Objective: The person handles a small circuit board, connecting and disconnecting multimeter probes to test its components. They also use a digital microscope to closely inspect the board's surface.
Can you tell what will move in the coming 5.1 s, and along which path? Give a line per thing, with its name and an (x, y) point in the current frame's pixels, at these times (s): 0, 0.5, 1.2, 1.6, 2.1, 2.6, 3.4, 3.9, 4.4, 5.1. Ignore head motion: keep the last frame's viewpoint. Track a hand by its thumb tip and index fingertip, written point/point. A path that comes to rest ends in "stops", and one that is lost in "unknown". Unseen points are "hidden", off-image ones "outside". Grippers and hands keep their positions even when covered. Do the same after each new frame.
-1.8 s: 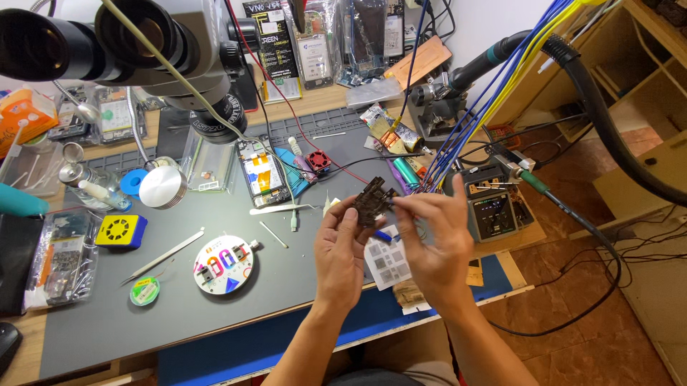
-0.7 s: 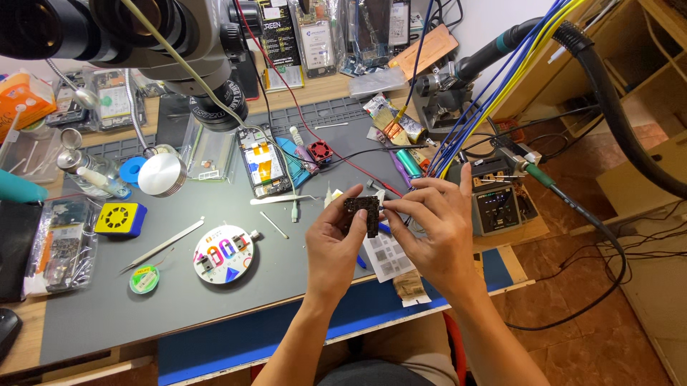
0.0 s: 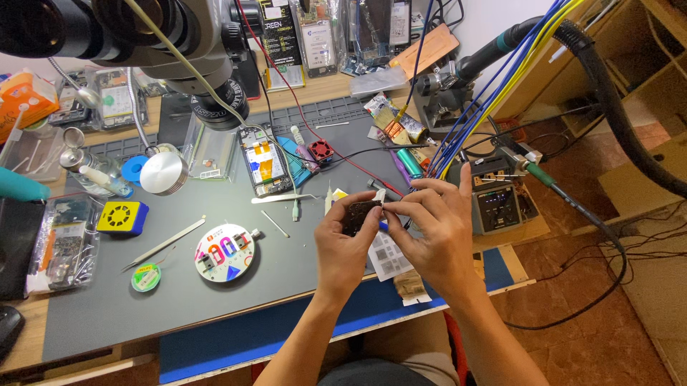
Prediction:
small phone circuit board: (362, 216) (360, 215) (370, 212) (357, 212) (278, 229) (182, 246) (204, 240) (217, 240) (215, 232) (219, 226)
blue and yellow power cable bundle: (472, 120) (472, 119) (472, 115) (465, 118) (434, 166) stops
left hand: (379, 212)/(372, 190) (379, 212)/(372, 190) (360, 213)/(363, 188) (346, 215)/(350, 192) (278, 242)/(270, 212) (173, 260)/(164, 244) (193, 257)/(185, 237) (200, 244)/(196, 227) (197, 235)/(196, 219) (206, 249)/(193, 219)
right hand: (386, 211)/(386, 205) (386, 212)/(385, 206) (387, 209)/(389, 203) (378, 207)/(381, 203) (382, 199)/(382, 189) (267, 267)/(260, 256) (222, 290)/(231, 226) (220, 259)/(222, 219) (223, 246)/(228, 214) (226, 238)/(231, 208)

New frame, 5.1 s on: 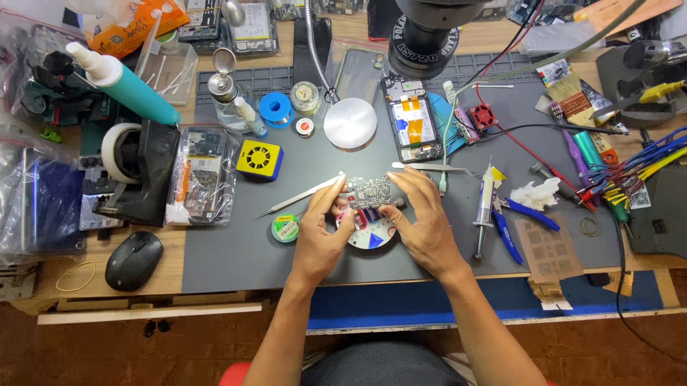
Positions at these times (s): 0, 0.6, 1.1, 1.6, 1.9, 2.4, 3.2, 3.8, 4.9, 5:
small phone circuit board: (371, 192) (369, 190) (366, 179) (357, 172) stops
left hand: (353, 214)/(342, 178) (351, 210)/(344, 175) (346, 189)/(349, 194) (334, 182)/(335, 165) (337, 185)/(335, 166) (337, 184)/(337, 167) (338, 184)/(339, 167) (338, 183)/(339, 166) (344, 189)/(344, 167) (345, 189)/(345, 167)
right hand: (381, 207)/(389, 174) (379, 205)/(388, 173) (384, 181)/(392, 202) (371, 188)/(383, 153) (369, 189)/(380, 155) (370, 191)/(379, 157) (372, 191)/(380, 157) (372, 192)/(382, 157) (369, 191)/(374, 160) (368, 192)/(373, 160)

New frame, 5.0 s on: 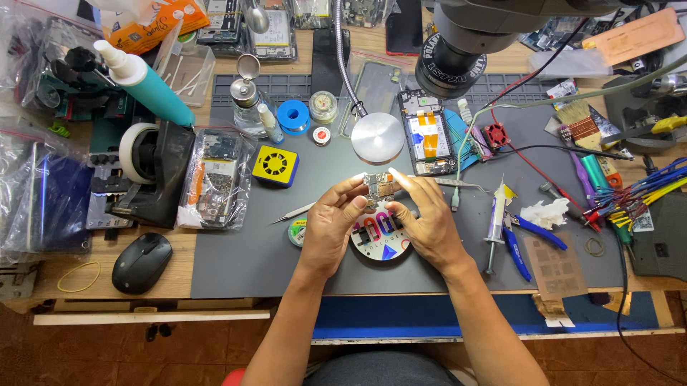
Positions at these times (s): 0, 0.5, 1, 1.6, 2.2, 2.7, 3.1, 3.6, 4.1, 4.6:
left hand: (364, 199)/(362, 177) (362, 200)/(361, 178) (352, 196)/(356, 178) (350, 196)/(356, 177) (349, 195)/(356, 175) (349, 195)/(356, 175) (348, 195)/(357, 175) (348, 195)/(356, 176) (348, 195)/(355, 175) (378, 215)/(365, 176)
right hand: (385, 203)/(391, 173) (387, 202)/(396, 170) (391, 206)/(404, 171) (389, 209)/(404, 172) (390, 209)/(404, 173) (390, 209)/(406, 173) (390, 209)/(404, 173) (388, 210)/(403, 174) (388, 209)/(404, 174) (388, 218)/(404, 185)

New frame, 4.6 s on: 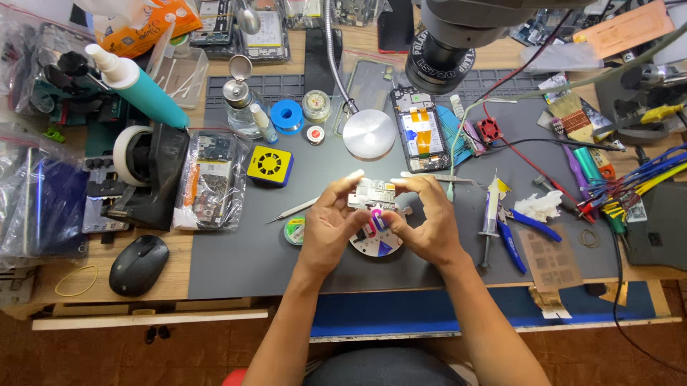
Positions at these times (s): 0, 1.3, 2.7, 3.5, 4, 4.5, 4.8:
small phone circuit board: (372, 195) (410, 218) (395, 219) (402, 209) (397, 213) (387, 220) (387, 220)
round white board holder: (376, 228) (343, 189) (335, 225) (330, 220) (328, 214) stops
left hand: (372, 212)/(358, 174) (358, 216)/(324, 163) (354, 250)/(319, 212) (350, 242)/(314, 212) (347, 235)/(320, 204) (353, 229)/(327, 191) (346, 224)/(320, 187)
right hand: (382, 215)/(397, 182) (432, 218)/(430, 203) (415, 217)/(414, 202) (428, 211)/(427, 200) (420, 213)/(419, 199) (428, 218)/(422, 205) (423, 227)/(418, 207)

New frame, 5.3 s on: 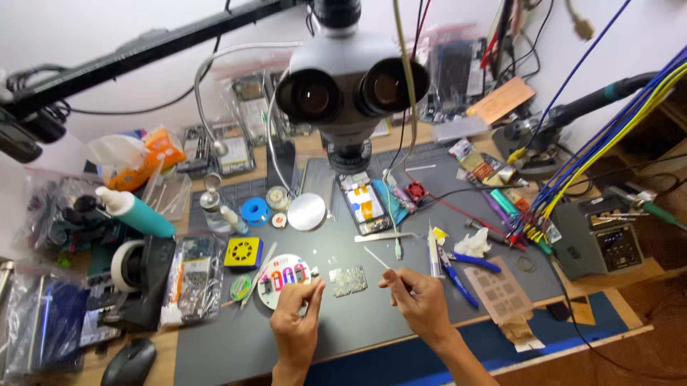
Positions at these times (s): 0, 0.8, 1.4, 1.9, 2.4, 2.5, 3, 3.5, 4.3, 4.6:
red test lead: hidden outside outside outside outside outside outside outside (574, 302) (497, 272)
black test lead: hidden outside outside outside outside outside outside outside (579, 290) (493, 269)
red alligator clip: hidden (503, 36) (503, 36) outside outside outside hidden hidden (470, 352) (423, 323)
black alligator clip: hidden (544, 31) (544, 31) outside outside outside hidden hidden outside (409, 332)
left hand: (322, 288)/(320, 286) (361, 267)/(359, 249) (381, 269)/(382, 255) (382, 272)/(384, 259) (382, 267)/(382, 254) (397, 258)/(403, 238) outside outside (458, 363)/(446, 302) (418, 335)/(425, 325)
right hand: (388, 276)/(381, 290) (470, 137)/(466, 120) (578, 70)/(573, 57) outside unknown

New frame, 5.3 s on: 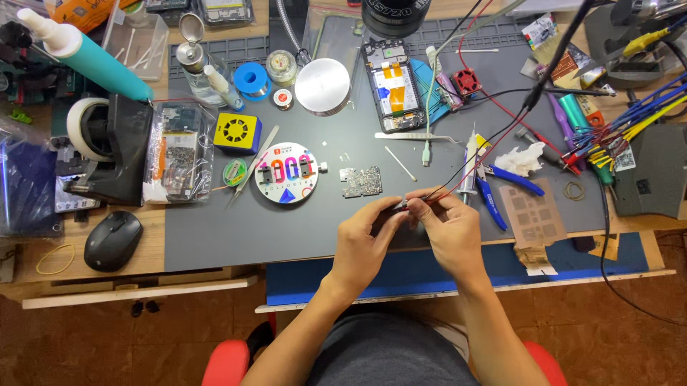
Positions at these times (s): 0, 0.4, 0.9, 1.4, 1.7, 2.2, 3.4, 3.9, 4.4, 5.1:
red test lead: (451, 187) (452, 193) (499, 189) (414, 215) (386, 213) (412, 191) (405, 192) (390, 169) (390, 170) (385, 162)
black test lead: (442, 186) (445, 191) (493, 183) (407, 209) (358, 195) (332, 162) (337, 162) (314, 183) (324, 178) (331, 177)
red alligator clip: (425, 223) (412, 214) (419, 207) (427, 198) (427, 198) (427, 198) (427, 198) hidden hidden hidden
black alligator clip: (395, 208) (399, 217) (429, 195) (421, 186) (421, 186) (421, 186) (421, 186) hidden hidden hidden
left hand: (404, 213)/(402, 200) (407, 217)/(411, 218) (435, 200)/(428, 183) (396, 227)/(398, 214) (344, 194)/(351, 186) (323, 174)/(328, 165) (335, 174)/(338, 164) (319, 198)/(321, 188) (327, 193)/(331, 184) (331, 194)/(337, 185)
right hand: (410, 200)/(407, 201) (417, 198)/(416, 205) (466, 178)/(464, 183) (381, 227)/(382, 225) (363, 224)/(363, 208) (391, 197)/(388, 193) (387, 197)/(388, 194) (379, 171)/(378, 170) (379, 174)/(378, 175) (378, 164)/(373, 166)

